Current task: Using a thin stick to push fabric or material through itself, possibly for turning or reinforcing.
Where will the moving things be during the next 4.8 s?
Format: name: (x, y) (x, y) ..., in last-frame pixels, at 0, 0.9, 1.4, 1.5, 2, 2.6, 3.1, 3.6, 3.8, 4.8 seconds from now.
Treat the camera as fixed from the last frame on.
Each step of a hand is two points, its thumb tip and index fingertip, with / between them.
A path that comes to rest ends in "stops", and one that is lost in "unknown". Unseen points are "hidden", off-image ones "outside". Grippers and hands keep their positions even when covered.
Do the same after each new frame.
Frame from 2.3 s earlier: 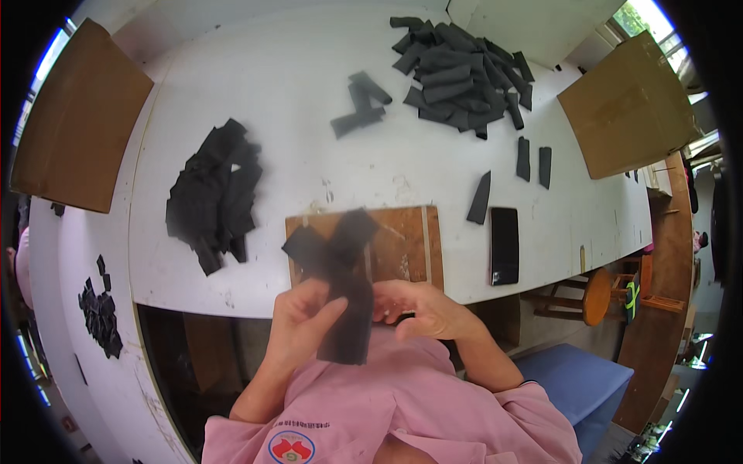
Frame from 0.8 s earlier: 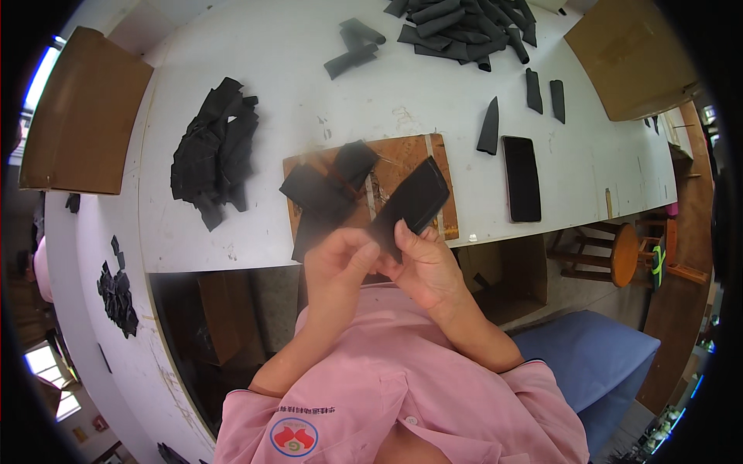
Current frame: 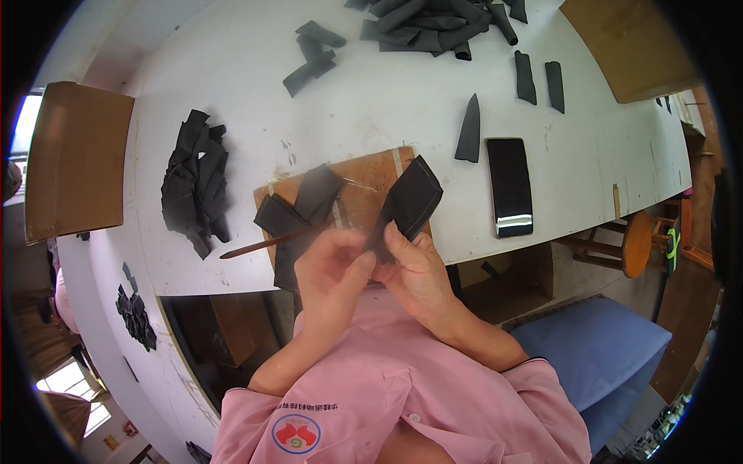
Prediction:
dark gray fabric sleeve: (405, 206) (431, 198) (359, 219) (358, 223) (334, 263) (326, 264) (245, 271) (267, 221) (282, 217) (293, 241)
left hand: (368, 257)/(364, 241) (385, 251)/(384, 239) (357, 270)/(351, 265) (345, 266)/(339, 258) (329, 262)/(321, 245) (331, 294)/(321, 264) (244, 290)/(236, 278) (265, 229)/(269, 187) (255, 216)/(266, 189) (275, 248)/(284, 217)
right hand: (395, 223)/(382, 225) (409, 223)/(392, 232) (355, 278)/(360, 258) (358, 264)/(357, 251) (347, 270)/(350, 276) (336, 264)/(340, 270) (249, 284)/(265, 277) (256, 208)/(277, 229) (283, 207)/(300, 225) (296, 229)/(307, 239)

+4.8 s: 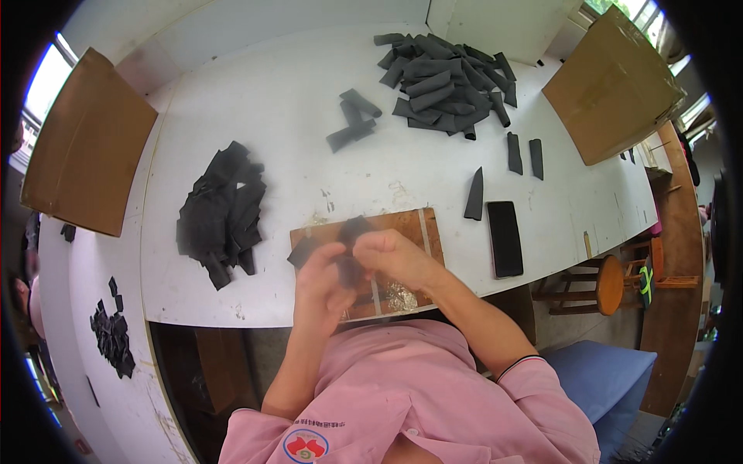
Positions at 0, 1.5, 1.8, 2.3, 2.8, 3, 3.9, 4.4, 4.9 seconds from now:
dark gray fabric sleeve: (348, 267) (340, 254) (341, 251) (378, 250) (341, 251) (343, 252) (346, 255) (341, 252) (422, 81)
left hand: (332, 271)/(341, 245) (305, 254)/(317, 241) (313, 256)/(324, 234) (386, 260)/(383, 253) (309, 247)/(323, 240) (317, 247)/(326, 241) (342, 256)/(334, 246) (322, 250)/(304, 241) (286, 244)/(280, 245)
right hand: (354, 256)/(359, 266) (352, 270)/(375, 261) (349, 273)/(370, 266) (361, 267)/(365, 257) (356, 264)/(375, 259) (347, 269)/(371, 264) (347, 269)/(368, 265) (349, 270)/(370, 262) (368, 289)/(373, 292)

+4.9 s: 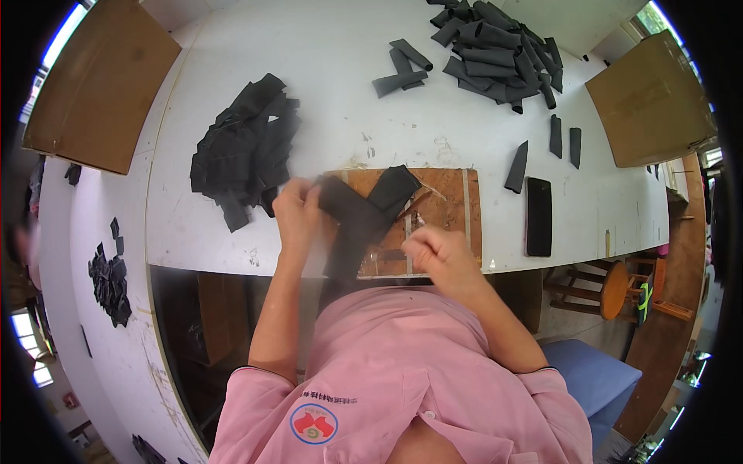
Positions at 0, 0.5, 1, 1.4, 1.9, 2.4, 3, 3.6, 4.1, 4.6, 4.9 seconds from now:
dark gray fabric sleeve: (345, 203) (347, 227) (374, 235) (403, 251) (405, 255) (382, 259) (385, 243) (391, 227) (386, 255) (382, 247) (387, 251)
left hand: (315, 189)/(308, 189) (323, 241)/(324, 239) (353, 241)/(345, 229) (406, 268)/(400, 270) (399, 272)/(401, 269) (374, 262)/(372, 267) (387, 251)/(386, 252) (371, 240)/(370, 230) (389, 279)/(395, 239) (398, 250)/(398, 240) (374, 257)/(389, 252)
right hand: (408, 245)/(410, 250) (359, 234)/(357, 237) (388, 248)/(401, 245) (418, 254)/(422, 252) (422, 265)/(429, 270) (392, 282)/(407, 271) (405, 259)/(412, 262) (397, 254)/(394, 267) (413, 251)/(405, 258) (406, 245)/(411, 247) (422, 257)/(416, 267)

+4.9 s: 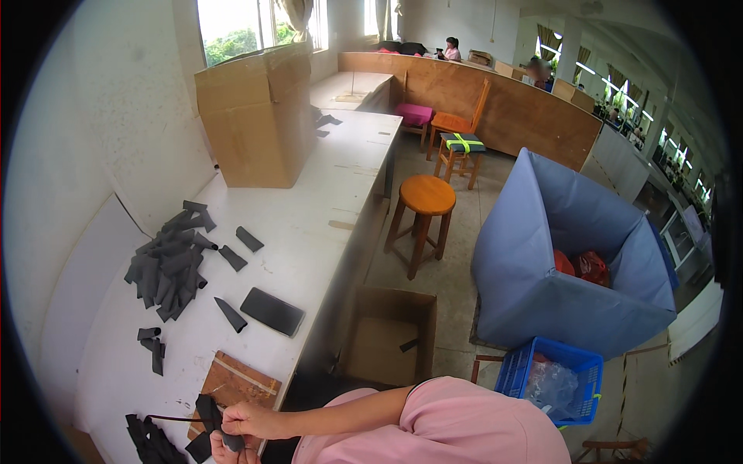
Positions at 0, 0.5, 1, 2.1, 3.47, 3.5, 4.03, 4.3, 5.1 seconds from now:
dark gray fabric sleeve: (232, 440) (266, 442) (195, 407) (224, 426) (228, 417) (228, 417) (221, 427) (224, 422) (181, 300)
left hand: (225, 449)/(231, 440) (247, 449)/(228, 438) (152, 427)/(136, 409) (172, 427)/(166, 422) (172, 419)/(167, 413) (168, 422)/(164, 415) (164, 428)/(163, 426) (160, 424)/(164, 424) (196, 454)/(194, 455)
right hand: (221, 428)/(231, 434) (235, 431)/(241, 436) (151, 401)/(164, 406) (193, 442)/(174, 413) (202, 428)/(204, 414) (201, 428)/(203, 415) (200, 429)/(209, 417) (199, 425)/(206, 416) (222, 449)/(223, 444)

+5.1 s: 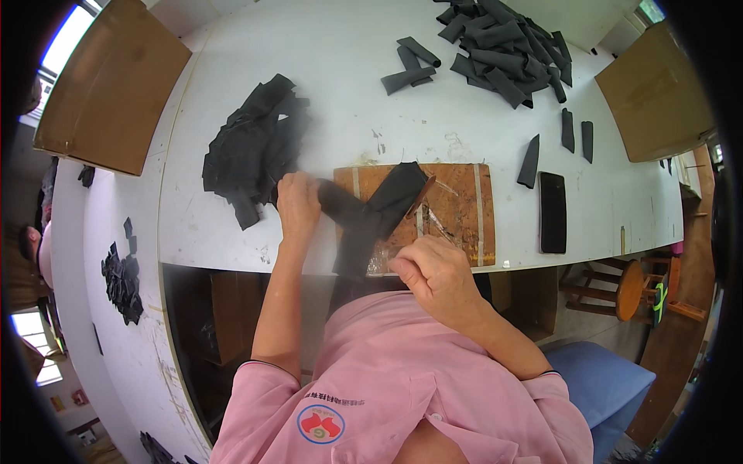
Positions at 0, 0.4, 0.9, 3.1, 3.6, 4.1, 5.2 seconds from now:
dark gray fabric sleeve: (342, 205) (390, 295) (429, 259) (435, 296) (433, 314) (460, 275) (439, 248)
left hand: (312, 185)/(309, 184) (385, 248)/(378, 241) (406, 262)/(407, 256) (431, 297)/(431, 294) (424, 310)/(429, 308) (440, 287)/(439, 287) (432, 262)/(434, 245)
right hand: (397, 264)/(406, 262) (396, 293)/(411, 245) (423, 269)/(428, 257) unknown

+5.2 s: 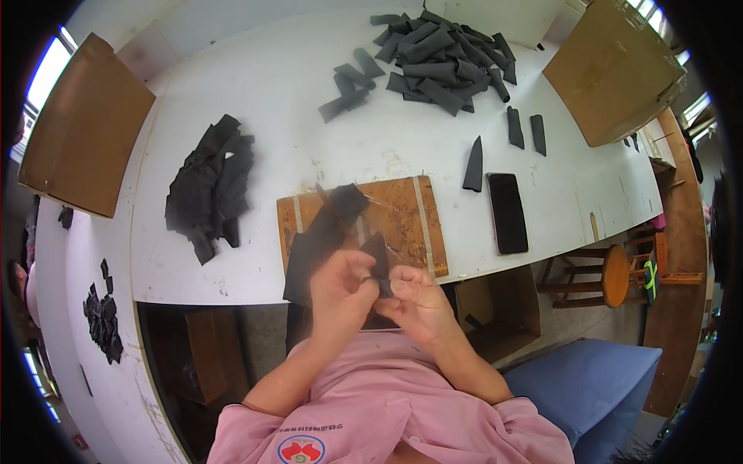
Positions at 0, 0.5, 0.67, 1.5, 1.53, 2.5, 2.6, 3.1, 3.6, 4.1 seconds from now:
dark gray fabric sleeve: (377, 264) (380, 310) (369, 276) (314, 212) (321, 197) (334, 203) (320, 207) (364, 200) (343, 210) (323, 215)
left hand: (373, 280)/(371, 262) (379, 328)/(391, 294) (357, 296)/(358, 271) (278, 206)/(322, 173) (290, 197)/(323, 173) (324, 215)/(330, 203) (313, 218)/(316, 205) (355, 210)/(354, 207) (349, 211)/(353, 203) (276, 199)/(295, 191)
right hand: (397, 280)/(395, 291) (387, 285)/(387, 291) (381, 271)/(383, 272) (335, 180)/(350, 200) (339, 175)/(351, 199) (346, 205)/(357, 197) (331, 223)/(351, 201) (345, 223)/(359, 221) (344, 227)/(351, 218) (333, 235)/(356, 232)

